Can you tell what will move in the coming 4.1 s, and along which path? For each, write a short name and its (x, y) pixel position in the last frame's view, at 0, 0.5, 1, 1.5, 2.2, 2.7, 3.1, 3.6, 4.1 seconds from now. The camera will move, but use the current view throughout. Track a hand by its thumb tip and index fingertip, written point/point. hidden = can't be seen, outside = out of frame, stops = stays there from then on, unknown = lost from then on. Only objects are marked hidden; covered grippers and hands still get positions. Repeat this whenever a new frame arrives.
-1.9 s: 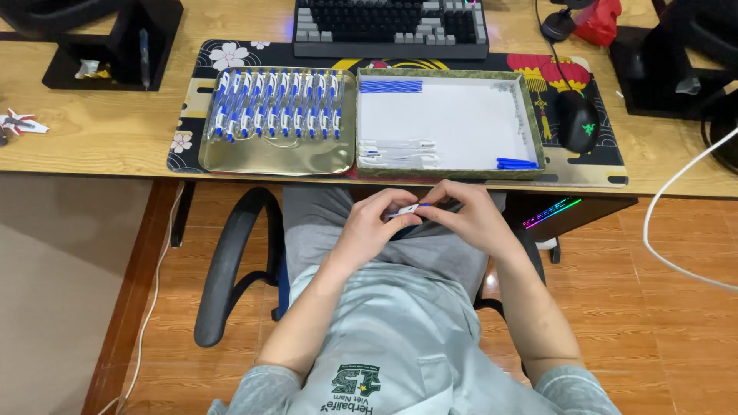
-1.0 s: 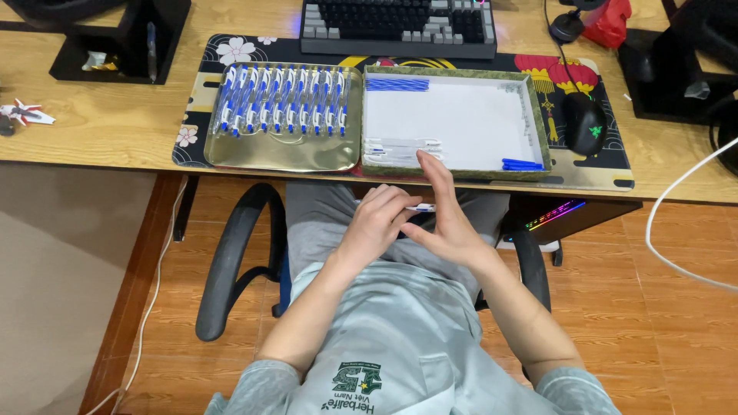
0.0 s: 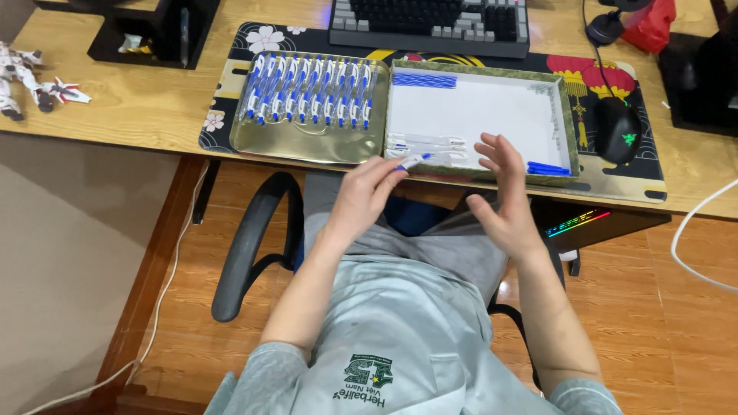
blue and white click pen: (407, 164) (299, 124) hidden hidden hidden hidden hidden hidden hidden
left hand: (404, 174)/(408, 165) (305, 124)/(299, 115) (270, 93)/(269, 83) (268, 89)/(265, 80) (271, 96)/(264, 90) (271, 109)/(265, 104) (265, 101)/(261, 100) (252, 94)/(251, 89) (289, 84)/(291, 76)
right hand: (468, 195)/(500, 135) (481, 184)/(514, 133) (474, 185)/(500, 137) (472, 183)/(491, 142) (474, 182)/(487, 142) (473, 181)/(488, 142) (474, 180)/(488, 141) (466, 152)/(458, 137) (445, 135)/(448, 143)

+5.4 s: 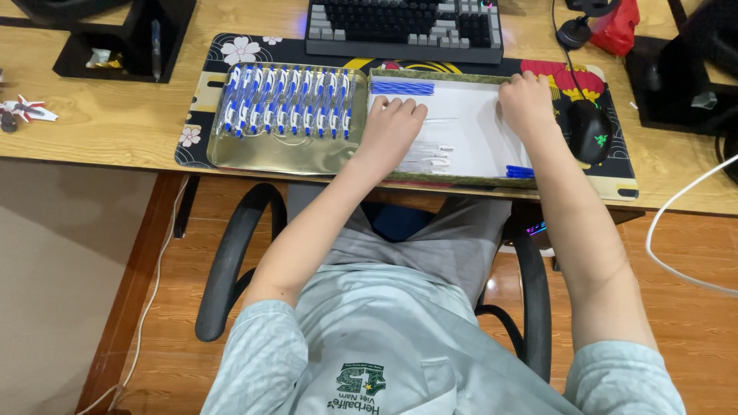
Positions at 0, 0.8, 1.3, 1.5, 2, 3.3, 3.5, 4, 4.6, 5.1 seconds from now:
clear pen barrel with white clip: (431, 120) (414, 101) (407, 102) (414, 116) (394, 107) (416, 150) (417, 162) (365, 122) (365, 131) (370, 143)
left hand: (398, 124)/(415, 118) (395, 114)/(404, 103) (388, 115)/(394, 105) (402, 125)/(408, 115) (399, 105)/(394, 101) (402, 169)/(413, 144) (406, 176)/(421, 159) (368, 142)/(361, 125) (368, 146)/(366, 131) (370, 151)/(373, 143)
right hand: (506, 99)/(509, 96) (513, 93)/(509, 91) (509, 97)/(503, 91) (476, 111)/(473, 100) (448, 125)/(442, 118) (451, 141)/(445, 132) (440, 157)/(431, 148) (511, 147)/(510, 151) (539, 77)/(536, 79) (437, 102)/(441, 113)

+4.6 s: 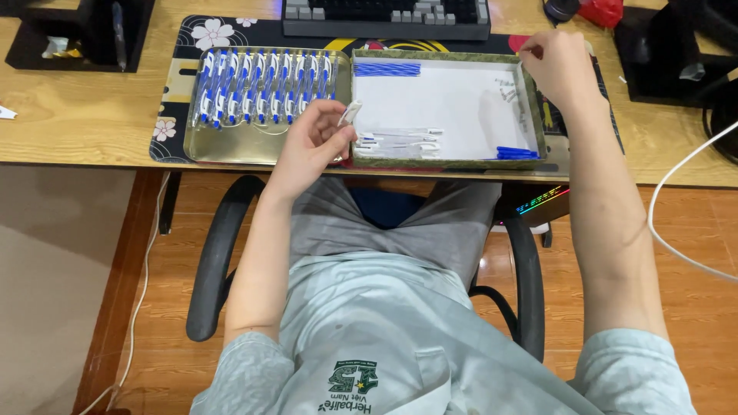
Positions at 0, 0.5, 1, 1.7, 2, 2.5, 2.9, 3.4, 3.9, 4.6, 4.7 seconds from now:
clear pen barrel with white clip: (347, 115) (353, 128) (359, 128) (377, 136) (388, 140) (386, 138) (392, 148) (399, 151) (410, 151) stops
blue ink refill: hidden (388, 75) (397, 95) (457, 62) (448, 96) (381, 142) (386, 151) (393, 154) (403, 154) stops
blue pen plunger: hidden hidden hidden hidden hidden hidden hidden (487, 125) (451, 132) stops
left hand: (351, 131)/(347, 115) (354, 137)/(356, 127) (361, 139)/(363, 131) (384, 142)/(392, 125) (398, 141)/(409, 130) (393, 142)/(397, 127) (404, 150)/(408, 138) (416, 148)/(429, 131) (431, 151)/(443, 134) stops
right hand: (527, 51)/(524, 54) (422, 81)/(426, 93) (427, 93)/(425, 80) (441, 78)/(449, 72) (432, 105)/(439, 103) (452, 128)/(447, 118) (500, 151)/(497, 148) (489, 112)/(494, 102) (473, 115)/(478, 111) (466, 124)/(474, 117) (466, 127)/(474, 122)

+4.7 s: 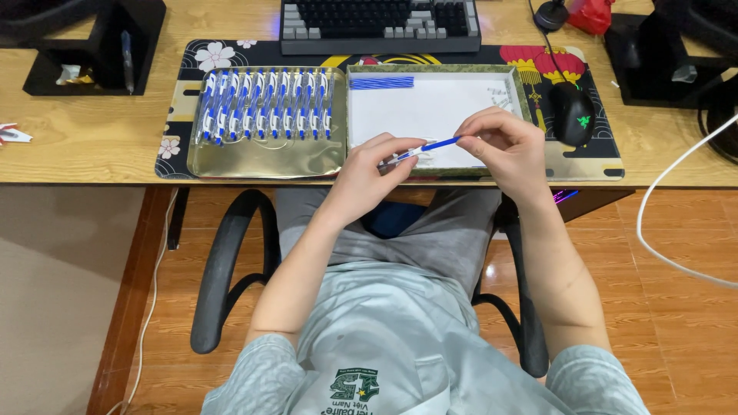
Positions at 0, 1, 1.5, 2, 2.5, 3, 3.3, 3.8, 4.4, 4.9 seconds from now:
clear pen barrel with white clip: (398, 158) (404, 157) (371, 185) (367, 193) (355, 190) (266, 156) (188, 117) (224, 56) hidden hidden
blue ink refill: (391, 161) (380, 187) (375, 199) (372, 203) (362, 201) (277, 162) (206, 120) hidden hidden hidden
blue pen plunger: (441, 143) (411, 140) (359, 142) (348, 154) (278, 139) (194, 121) (134, 108) hidden hidden hidden
left hand: (416, 159)/(427, 143) (399, 160)/(409, 148) (366, 161)/(360, 127) (353, 171)/(350, 145) (340, 166)/(339, 147) (230, 140)/(235, 131) (152, 109)/(152, 92) (231, 56)/(220, 38) (239, 68)/(236, 64) (229, 63)/(234, 66)
right hand: (454, 136)/(462, 131) (498, 107)/(490, 86) (556, 102)/(572, 86) (553, 110)/(576, 86) (551, 107)/(575, 87) (554, 107)/(576, 88) (553, 107)/(575, 87) (557, 110)/(576, 90) (556, 111)/(573, 90) (557, 103)/(581, 83)

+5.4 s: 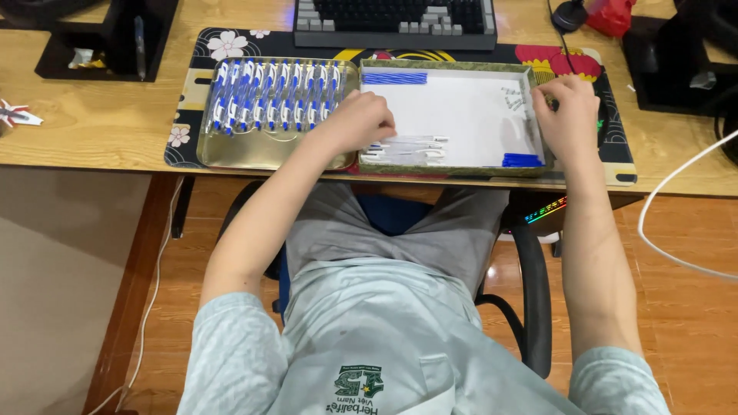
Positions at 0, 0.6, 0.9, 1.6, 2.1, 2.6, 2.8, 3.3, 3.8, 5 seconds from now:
clear pen barrel with white clip: (415, 138) (421, 116) (418, 99) (423, 107) (422, 111) (415, 118) (409, 112) (387, 115) (382, 107) (400, 109)
left hand: (396, 132)/(391, 135) (391, 120)/(392, 120) (388, 108)/(400, 97) (390, 118)/(403, 106) (392, 122)/(406, 110) (407, 127)/(421, 111) (403, 127)/(413, 111) (390, 129)/(398, 111) (382, 125)/(386, 98) (410, 111)/(408, 105)
right hand: (535, 93)/(534, 93) (508, 96)/(515, 99) (473, 108)/(471, 109) (466, 105)/(463, 104) (465, 107)/(461, 106) (431, 113)/(431, 107) (430, 84)/(415, 101) (392, 102)/(401, 93) (411, 94)/(414, 94) (461, 75)/(471, 73)

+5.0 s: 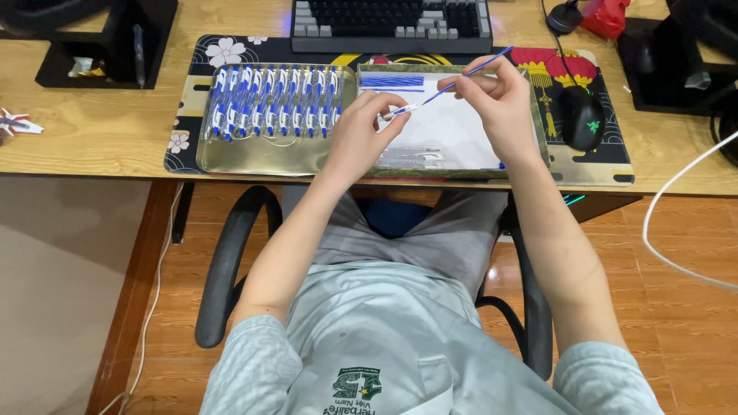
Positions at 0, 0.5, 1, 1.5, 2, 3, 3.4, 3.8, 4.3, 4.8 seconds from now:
clear pen barrel with white clip: (397, 113) (399, 116) (404, 115) (396, 117) (392, 120) (384, 123) (386, 125) (388, 126) (388, 128) (394, 129)
blue ink refill: (466, 75) (463, 80) (463, 86) (392, 120) (386, 123) (378, 126) (381, 129) (382, 130) (382, 132) (388, 132)
black computer mouse: (581, 118) (581, 118) (581, 118) (581, 118) (577, 115) (573, 127) (574, 123) (568, 126) (571, 124) (565, 109)
left hand: (407, 115)/(405, 109) (408, 118)/(409, 113) (414, 119)/(416, 110) (404, 118)/(415, 100) (399, 123)/(412, 106) (393, 125)/(404, 108) (397, 128)/(407, 113) (395, 129)/(408, 115) (398, 130)/(410, 116) (402, 131)/(413, 116)
right hand: (457, 79)/(467, 76) (454, 83)/(460, 81) (450, 92)/(455, 90) (494, 100)/(490, 93) (569, 127)/(588, 100) (569, 138)/(581, 115) (569, 120)/(575, 107) (561, 137)/(572, 111) (563, 138)/(576, 107) (516, 151)/(521, 148)

